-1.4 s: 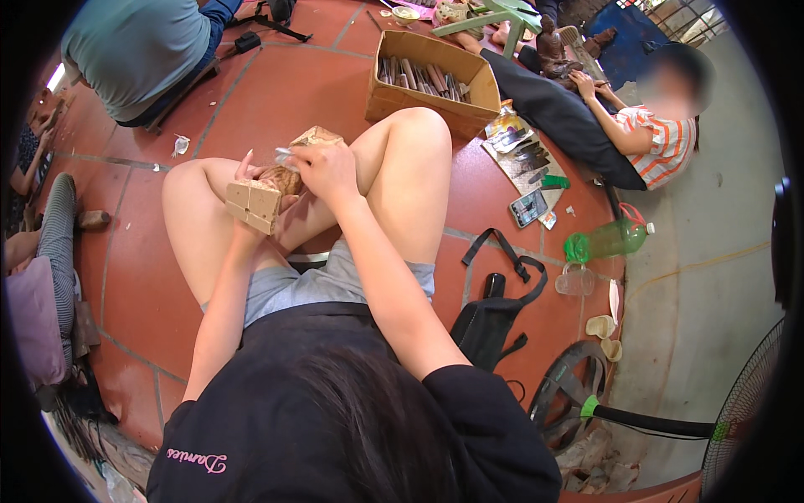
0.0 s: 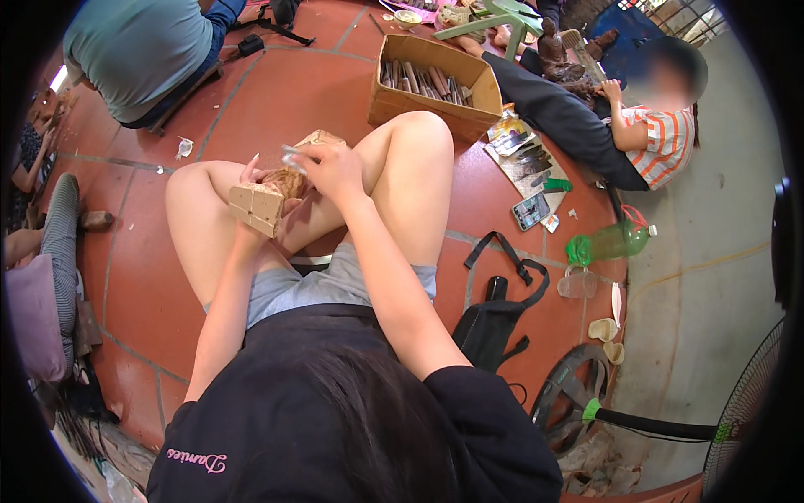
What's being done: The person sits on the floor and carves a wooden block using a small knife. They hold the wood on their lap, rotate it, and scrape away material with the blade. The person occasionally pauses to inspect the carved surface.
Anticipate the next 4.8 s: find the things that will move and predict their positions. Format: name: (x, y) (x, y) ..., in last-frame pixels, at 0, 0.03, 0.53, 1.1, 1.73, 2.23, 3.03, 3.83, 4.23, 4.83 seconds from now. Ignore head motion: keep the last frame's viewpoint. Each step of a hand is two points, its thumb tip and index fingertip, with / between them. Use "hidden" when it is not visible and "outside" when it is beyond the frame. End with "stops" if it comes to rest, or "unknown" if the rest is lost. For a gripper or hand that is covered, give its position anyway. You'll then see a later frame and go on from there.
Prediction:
carved wooden figure: (284, 184) (284, 185) (285, 182) (283, 184) (282, 185) (284, 184) (287, 182) (284, 186) (283, 186) (301, 164)
small scraper blade: (293, 156) (285, 163) (296, 158) (274, 169) (275, 165) (291, 156) (303, 144) (279, 167) (280, 166) (285, 164)
left hand: (299, 203)/(256, 157) (298, 203)/(256, 158) (298, 203)/(257, 157) (297, 201)/(259, 158) (296, 200)/(257, 157) (298, 202)/(259, 159) (300, 204)/(251, 157) (300, 200)/(253, 156) (298, 200)/(257, 157) (297, 182)/(288, 163)
right hand: (292, 162)/(297, 159) (290, 164)/(294, 161) (297, 161)/(304, 158) (283, 167)/(289, 160) (280, 165)/(287, 167) (292, 156)/(298, 157) (307, 153)/(314, 152) (287, 160)/(294, 162) (286, 165)/(291, 164) (348, 155)/(348, 147)

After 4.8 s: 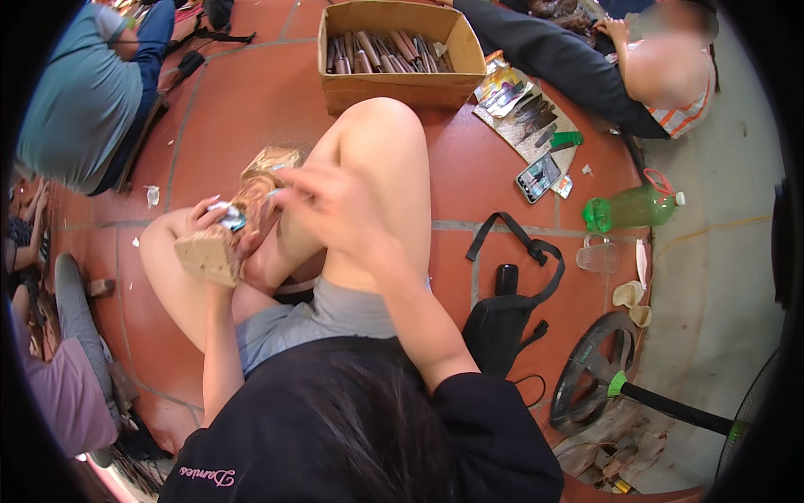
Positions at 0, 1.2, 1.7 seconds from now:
carved wooden figure: (246, 209) (228, 227) (241, 224)
small scraper blade: (229, 215) (199, 246) (211, 246)
left hand: (249, 228)/(230, 215) (241, 272)/(211, 250) (247, 269)/(214, 246)
right hand: (284, 196)/(284, 182) (508, 188)/(557, 202) (526, 190)/(535, 191)

